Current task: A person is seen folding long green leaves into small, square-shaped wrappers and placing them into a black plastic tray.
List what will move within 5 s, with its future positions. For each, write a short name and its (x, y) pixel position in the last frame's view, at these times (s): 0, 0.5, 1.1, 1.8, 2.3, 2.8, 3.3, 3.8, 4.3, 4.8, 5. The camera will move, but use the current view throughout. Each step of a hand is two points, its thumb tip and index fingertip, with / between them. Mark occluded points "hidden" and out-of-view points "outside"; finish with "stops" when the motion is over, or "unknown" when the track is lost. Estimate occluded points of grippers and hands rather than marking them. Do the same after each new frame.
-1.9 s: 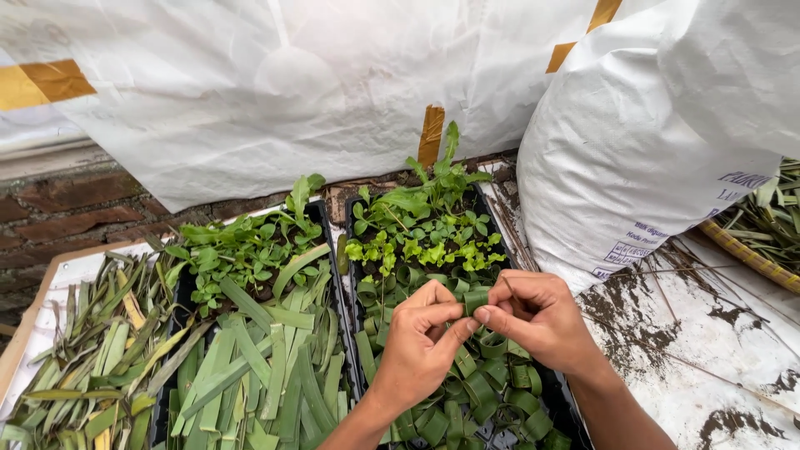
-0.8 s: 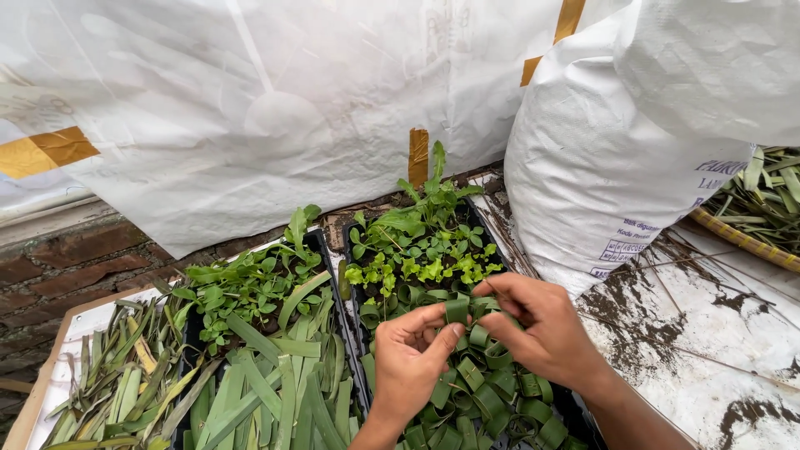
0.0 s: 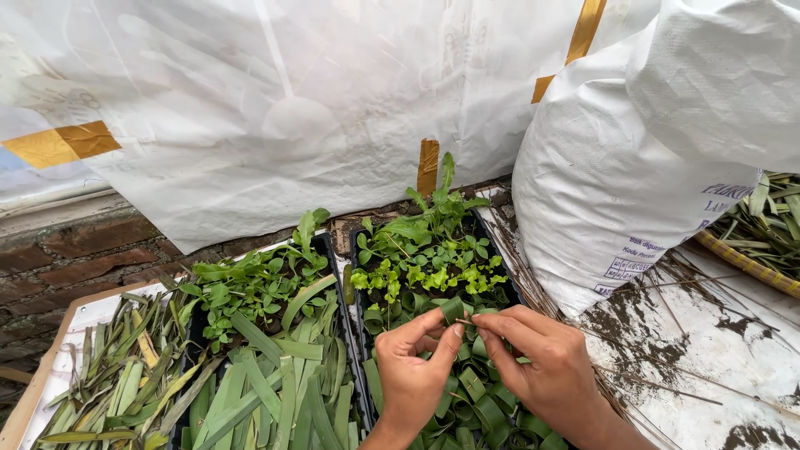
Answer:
green leaf strip: (452, 310) (451, 308) (461, 319) (459, 306) (452, 309) (453, 310) (456, 328) (458, 331) (461, 326) (457, 315) (454, 310)
thin brown stick: (590, 365) (590, 368) (589, 370) (588, 348) (577, 325) (585, 331) (581, 311) (578, 305) (575, 302) (585, 326) (585, 345)
left hand: (461, 325)/(463, 306) (456, 324)/(457, 314) (460, 333)/(463, 333) (453, 322)/(457, 308) (444, 319)/(453, 311) (446, 324)/(456, 309) (447, 333)/(451, 329) (451, 336)/(456, 330) (455, 334)/(467, 330) (456, 330)/(458, 327) (458, 326)/(459, 319)
right hand: (483, 330)/(474, 318) (479, 330)/(472, 320) (474, 338)/(472, 335) (471, 322)/(466, 315) (471, 323)/(467, 318) (475, 327)/(467, 323) (473, 331)/(466, 331) (472, 334)/(467, 339) (471, 336)/(473, 337) (469, 328)/(473, 325) (468, 318)/(472, 323)

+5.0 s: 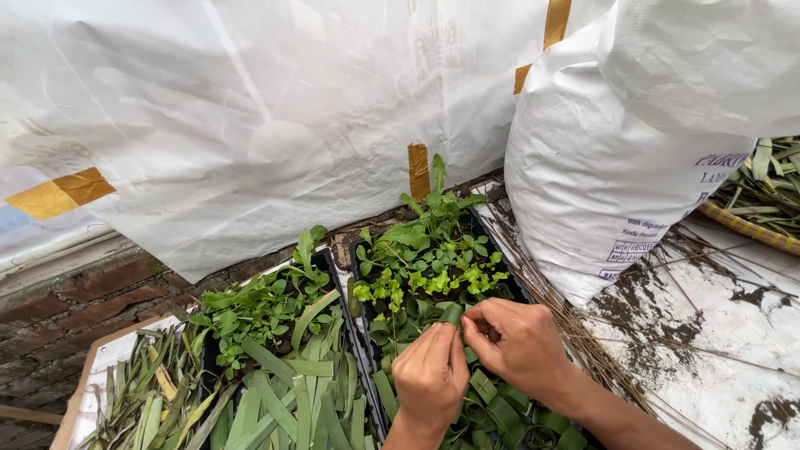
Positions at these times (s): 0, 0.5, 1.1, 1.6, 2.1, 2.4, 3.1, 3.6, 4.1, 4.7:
green leaf strip: (451, 314) (450, 322) (439, 315) (442, 316) (453, 335) (456, 338) (430, 313) (442, 321) (440, 310) (450, 311)
thin brown stick: (585, 336) (573, 308) (566, 313) (570, 315) (571, 296) (567, 290) (572, 326) (563, 296) (562, 312) (629, 276)
left hand: (457, 330)/(456, 322) (451, 335)/(458, 324) (439, 329)/(446, 320) (444, 329)/(449, 318) (453, 341)/(456, 336) (454, 344)/(458, 337) (442, 323)/(437, 325) (445, 330)/(449, 317) (437, 322)/(436, 309) (454, 339)/(461, 320)
right hand: (465, 321)/(470, 324) (467, 325)/(466, 321) (466, 326)/(460, 319) (468, 319)/(473, 320) (467, 334)/(470, 338) (465, 340)/(470, 337) (457, 340)/(453, 331) (476, 319)/(478, 323) (474, 318)/(487, 330) (517, 295)/(513, 292)

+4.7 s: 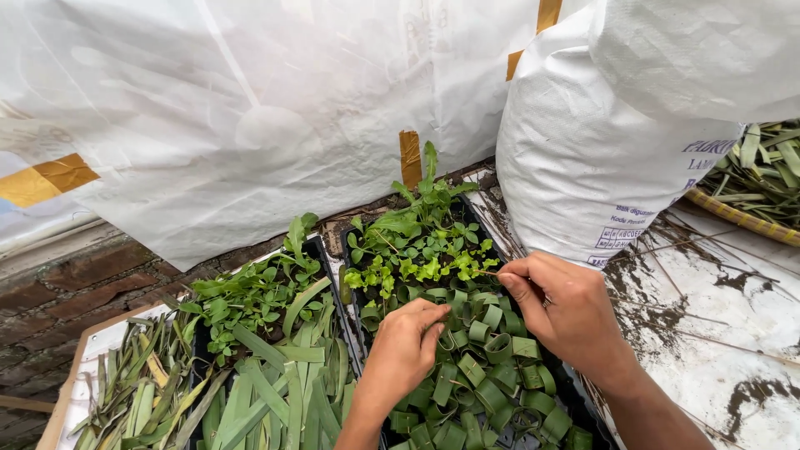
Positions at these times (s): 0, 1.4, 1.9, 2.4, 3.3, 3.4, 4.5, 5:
green leaf strip: (259, 346) (293, 386) (403, 344) (428, 322) (435, 339) (437, 329) (447, 325) (446, 322)
thin brown stick: (610, 260) (580, 280) (549, 347) (551, 331) (555, 327) (558, 326) (564, 319) (562, 320)
left hand: (441, 324)/(449, 307) (281, 355)/(284, 361) (377, 287)/(370, 266) (414, 305)/(419, 292) (420, 321)/(439, 322) (421, 318)/(436, 303) (431, 329)/(444, 328) (436, 329)/(445, 330)
right hand: (501, 280)/(498, 277) (495, 295)/(487, 283) (441, 368)/(421, 345) (441, 336)/(450, 341) (446, 341)/(469, 355) (448, 335)/(469, 351) (454, 335)/(444, 335) (459, 332)/(459, 344)

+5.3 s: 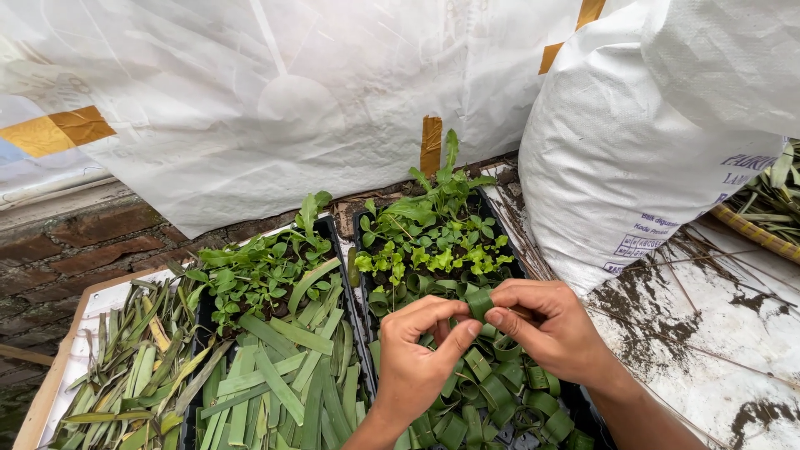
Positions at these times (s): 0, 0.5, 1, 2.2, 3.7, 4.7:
green leaf strip: (480, 304) (473, 299) (472, 309) (459, 295) (458, 286) (460, 308)
thin brown stick: (591, 320) (588, 319) (591, 318) (602, 327) (584, 317) (577, 284)
left hand: (479, 322)/(477, 313) (472, 319)/(468, 300) (462, 311)/(467, 309) (467, 307)/(475, 294) (461, 301)/(463, 291) (453, 316)/(457, 310)
right hand: (485, 316)/(480, 317) (482, 318)/(479, 304) (480, 325)/(472, 315) (499, 328)/(504, 300) (476, 305)/(472, 294) (475, 315)/(471, 316)

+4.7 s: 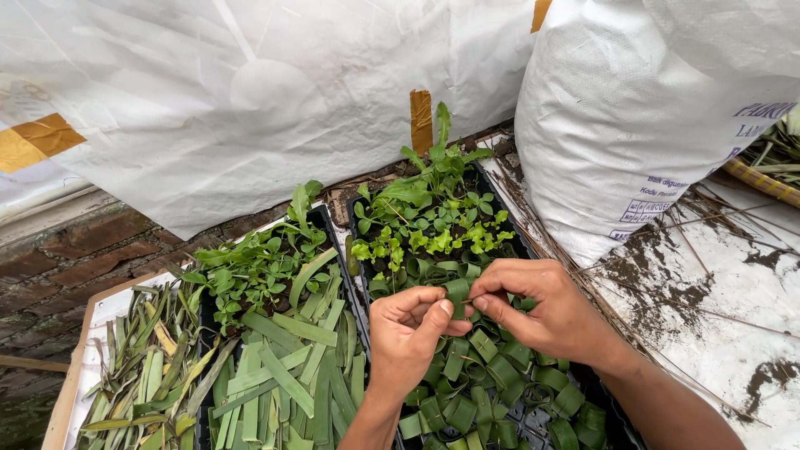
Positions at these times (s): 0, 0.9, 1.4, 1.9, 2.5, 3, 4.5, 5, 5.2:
green leaf strip: (456, 295) (453, 280) (449, 269) (448, 270) hidden hidden hidden hidden hidden
green leaf strip: hidden hidden hidden hidden hidden (294, 404) (464, 299) (470, 302) (476, 283)
thin brown stick: (578, 262) (579, 271) (579, 278) (627, 244) (611, 250) (608, 253) (596, 314) (600, 312) (609, 308)
left hand: (449, 304)/(454, 296) (457, 294)/(455, 292) (454, 288)/(461, 280) (456, 293)/(453, 280) (306, 328)/(312, 318) (293, 384)/(297, 361) (439, 297)/(455, 289) (457, 305)/(461, 294) (472, 308)/(462, 283)
right hand: (472, 303)/(467, 304) (467, 289)/(469, 286) (468, 280)/(470, 277) (513, 265)/(514, 258) (530, 262)/(518, 256) (524, 272)/(510, 264) (466, 311)/(475, 320) (477, 309)/(485, 322) (486, 294)/(477, 299)

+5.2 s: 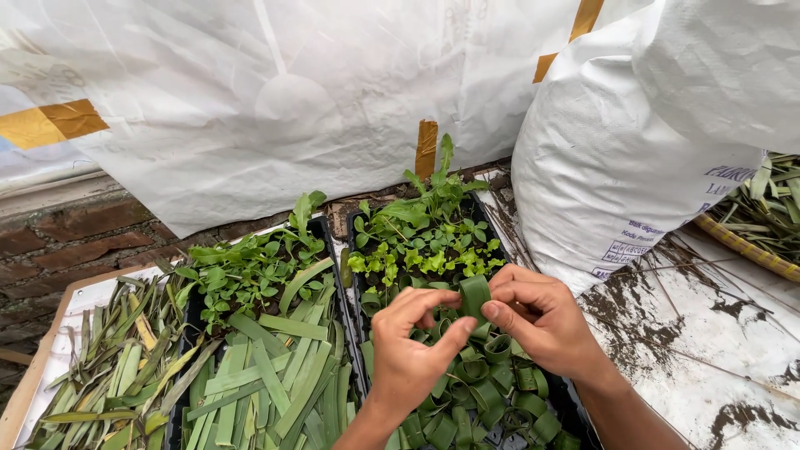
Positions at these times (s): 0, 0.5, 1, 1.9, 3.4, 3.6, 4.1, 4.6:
green leaf strip: (474, 297) (474, 295) (470, 301) (462, 292) (459, 303) (458, 301) (453, 288) (445, 284)
thin brown stick: (594, 329) (592, 335) (585, 332) (585, 331) (582, 349) (579, 348) (569, 339) (561, 333)
left hand: (468, 320)/(460, 297) (480, 322)/(471, 308) (462, 317)/(460, 290) (460, 308)/(449, 291) (462, 312)/(467, 302) (458, 310)/(464, 303) (451, 301)/(457, 293) (450, 295)/(456, 287)
right hand: (483, 308)/(474, 313) (479, 310)/(470, 305) (472, 316)/(468, 312) (470, 311)/(460, 297) (472, 318)/(473, 314) (469, 315)/(471, 314) (464, 306)/(459, 299) (460, 299)/(460, 281)

